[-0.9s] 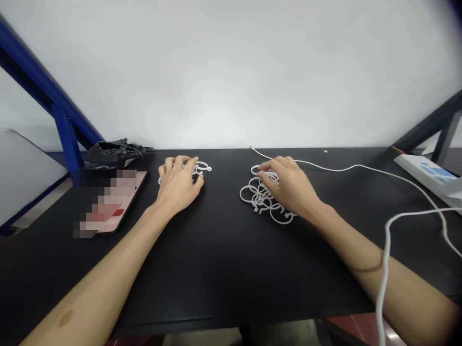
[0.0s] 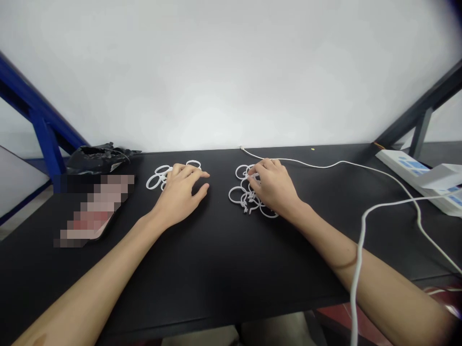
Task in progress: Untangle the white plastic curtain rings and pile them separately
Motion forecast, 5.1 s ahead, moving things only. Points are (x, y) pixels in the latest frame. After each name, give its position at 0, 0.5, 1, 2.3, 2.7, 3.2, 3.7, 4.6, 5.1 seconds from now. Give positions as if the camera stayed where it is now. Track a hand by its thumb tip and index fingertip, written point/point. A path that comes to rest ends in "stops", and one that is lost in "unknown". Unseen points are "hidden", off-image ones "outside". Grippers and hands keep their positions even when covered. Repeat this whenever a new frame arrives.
white plastic curtain ring: hidden (249, 175) (224, 191) (219, 196) (211, 180) (194, 171) stops
white plastic curtain ring: (237, 195) (237, 195) (237, 195) (237, 195) (237, 195) (237, 195) (237, 195) (237, 195) (226, 210)
left hand: (207, 184)/(209, 178) (211, 186)/(215, 179) (225, 192)/(233, 197) (237, 211)/(232, 185) (221, 185)/(215, 170) (195, 176)/(194, 156) (199, 177)/(199, 158) (221, 201)/(234, 197) (220, 212)/(221, 212)
right hand: (250, 175)/(250, 174) (249, 167)/(245, 166) (234, 182)/(226, 180) (229, 187)/(233, 194) (232, 182)/(230, 172) (232, 183)/(230, 181) (246, 174)/(245, 174) (244, 186)/(235, 183) (237, 181)/(233, 181)

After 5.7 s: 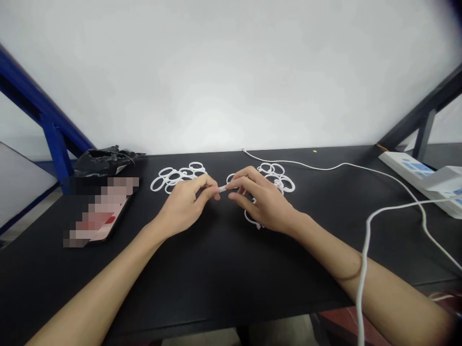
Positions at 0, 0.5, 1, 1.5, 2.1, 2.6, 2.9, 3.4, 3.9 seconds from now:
white plastic curtain ring: (223, 189) (222, 200) (226, 200) (219, 191) hidden hidden hidden hidden hidden
white plastic curtain ring: (232, 179) (232, 179) (232, 179) (232, 179) (232, 179) (232, 179) (233, 185) (224, 192) (223, 191)
left hand: (219, 186)/(217, 198) (219, 181)/(221, 192) (231, 206)/(232, 188) (225, 195)/(222, 182) (185, 169)/(181, 167) (192, 169)/(189, 165) (212, 186)/(214, 176) (221, 198)/(222, 201) (220, 191)/(224, 196)
right hand: (232, 196)/(227, 191) (231, 198)/(227, 196) (231, 193)/(229, 190) (232, 189)/(230, 182) (232, 193)/(230, 187) (244, 188)/(241, 180) (245, 187)/(242, 187) (243, 190)/(242, 191) (234, 187)/(232, 179)

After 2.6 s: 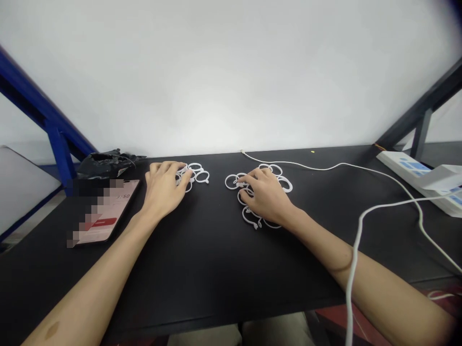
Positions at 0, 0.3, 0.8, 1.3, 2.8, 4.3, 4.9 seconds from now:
white plastic curtain ring: (232, 182) (230, 186) (222, 192) (220, 192) (193, 183) hidden hidden
white plastic curtain ring: hidden hidden (231, 185) (231, 185) (231, 185) (219, 205) (224, 199)
left hand: (191, 171)/(188, 167) (210, 187)/(212, 177) (219, 199)/(221, 201) (218, 192)/(222, 197) (199, 185)/(194, 168) (218, 190)/(220, 178) (233, 207)/(227, 186)
right hand: (242, 188)/(239, 181) (242, 188)/(240, 188) (241, 191)/(240, 192) (232, 188)/(230, 180) (234, 195)/(236, 187) (226, 200)/(221, 194) (230, 191)/(232, 196)

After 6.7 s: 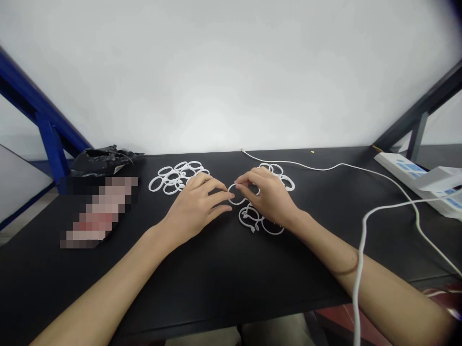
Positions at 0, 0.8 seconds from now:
left hand: (229, 205)/(233, 197) (231, 200)/(222, 176)

